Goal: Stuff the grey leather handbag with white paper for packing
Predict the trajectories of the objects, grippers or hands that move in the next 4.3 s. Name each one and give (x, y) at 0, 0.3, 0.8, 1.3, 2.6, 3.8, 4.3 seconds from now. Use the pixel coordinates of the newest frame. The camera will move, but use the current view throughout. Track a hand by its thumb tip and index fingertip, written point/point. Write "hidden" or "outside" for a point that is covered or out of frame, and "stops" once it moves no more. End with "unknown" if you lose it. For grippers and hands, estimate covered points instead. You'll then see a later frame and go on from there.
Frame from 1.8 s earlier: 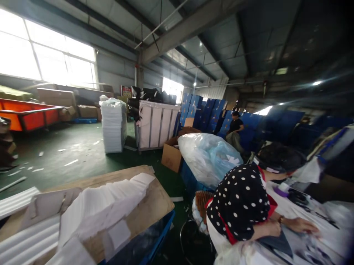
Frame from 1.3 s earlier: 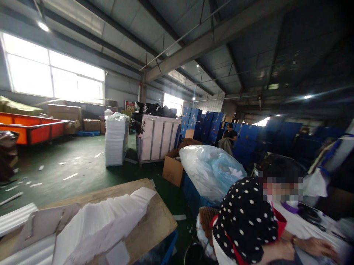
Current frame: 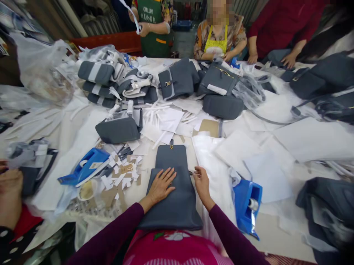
left hand: (174, 188)/(177, 175) (174, 186)/(178, 175) (173, 185)/(177, 173) (174, 185)/(177, 174) (185, 195)/(188, 181) (160, 169)/(158, 169) (171, 185)/(174, 171)
right hand: (193, 174)/(193, 167) (186, 186)/(189, 174) (189, 176)/(189, 179) (185, 173)/(189, 175) (186, 175)/(184, 165) (167, 194)/(162, 181) (170, 191)/(170, 175)

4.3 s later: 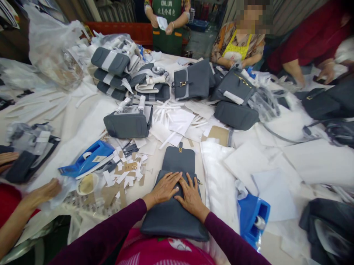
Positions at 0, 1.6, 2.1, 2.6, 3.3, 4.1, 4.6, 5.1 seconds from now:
grey leather handbag: (177, 197) hidden hidden (183, 191) (180, 199) (177, 205) (177, 202) (177, 201)
thin white tissue paper sheet: (275, 193) hidden hidden (278, 189) (277, 193) (182, 179) (179, 185) (177, 188)
left hand: (179, 191)/(183, 176) (96, 182)/(113, 167) (144, 194)/(146, 182) (183, 194)/(190, 180) (183, 198)/(190, 182) (174, 185)/(178, 183) (168, 177)/(166, 161) (164, 178)/(163, 161)

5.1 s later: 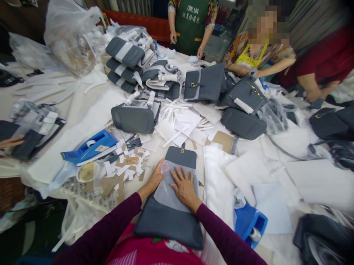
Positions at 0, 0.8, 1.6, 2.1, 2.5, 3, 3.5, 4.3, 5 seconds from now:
grey leather handbag: (174, 200) (174, 200) (174, 200) (174, 200) (174, 200) (173, 198) (173, 198) (175, 189) (177, 169)
thin white tissue paper sheet: (175, 187) (175, 187) (175, 189) (175, 190) (175, 191) (174, 191) (174, 190) (174, 192) (181, 179)
left hand: (164, 176)/(165, 159) (175, 177)/(175, 171) unknown
right hand: (171, 184)/(171, 171) (178, 179)/(179, 170) unknown

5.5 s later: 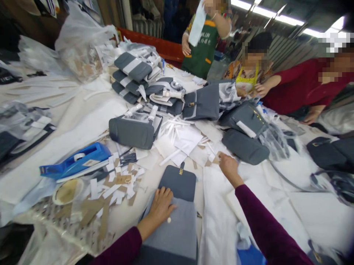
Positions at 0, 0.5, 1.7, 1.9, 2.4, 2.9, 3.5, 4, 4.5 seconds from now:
grey leather handbag: (173, 221) (169, 232) (168, 231) (167, 241) (166, 243) (167, 242) (169, 242) (170, 243) (167, 243)
thin white tissue paper sheet: (173, 227) (171, 227) (171, 228) (172, 230) (158, 241) (159, 241) (154, 239) (154, 234) (151, 238)
narrow white paper strip: (217, 158) (169, 191) hidden hidden hidden hidden hidden hidden hidden
left hand: (175, 206)/(173, 200) (176, 208)/(174, 199) (172, 203)/(171, 201) (172, 203)/(172, 199) (155, 214)/(157, 195) (155, 217)/(157, 194) (152, 217)/(159, 200) (151, 214)/(159, 197) (146, 218)/(158, 201)
right hand: (220, 162)/(218, 160) (184, 198)/(178, 198) (183, 176)/(185, 176) (181, 195)/(182, 192) (174, 236)/(169, 232) (168, 230)/(170, 234) (165, 236)/(165, 238) (165, 232)/(163, 230) (162, 229)/(161, 228)

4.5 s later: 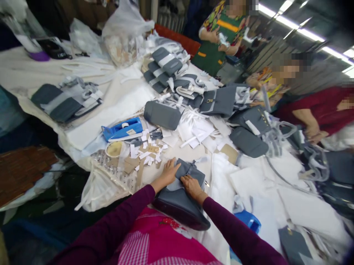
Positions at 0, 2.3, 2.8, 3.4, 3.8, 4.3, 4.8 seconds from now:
grey leather handbag: (181, 196) (169, 197) (169, 197) (177, 195) (177, 199) (178, 198) (179, 196)

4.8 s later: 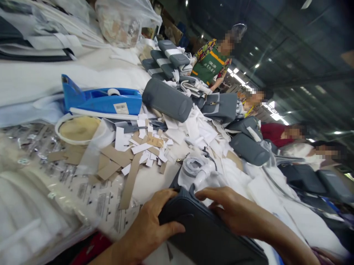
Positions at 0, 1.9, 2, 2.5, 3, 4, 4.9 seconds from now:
grey leather handbag: (207, 228) (197, 209) (199, 212) (195, 210) (192, 207) (192, 216) (189, 205)
left hand: (181, 228)/(179, 196) (189, 203)/(189, 188) (192, 193)/(189, 188) unknown
right hand: (219, 211)/(194, 202) (220, 234)/(218, 219) outside/(296, 259) (263, 263)/(261, 257) (281, 262)/(262, 241) (242, 226)/(236, 219) (235, 213)/(239, 208)

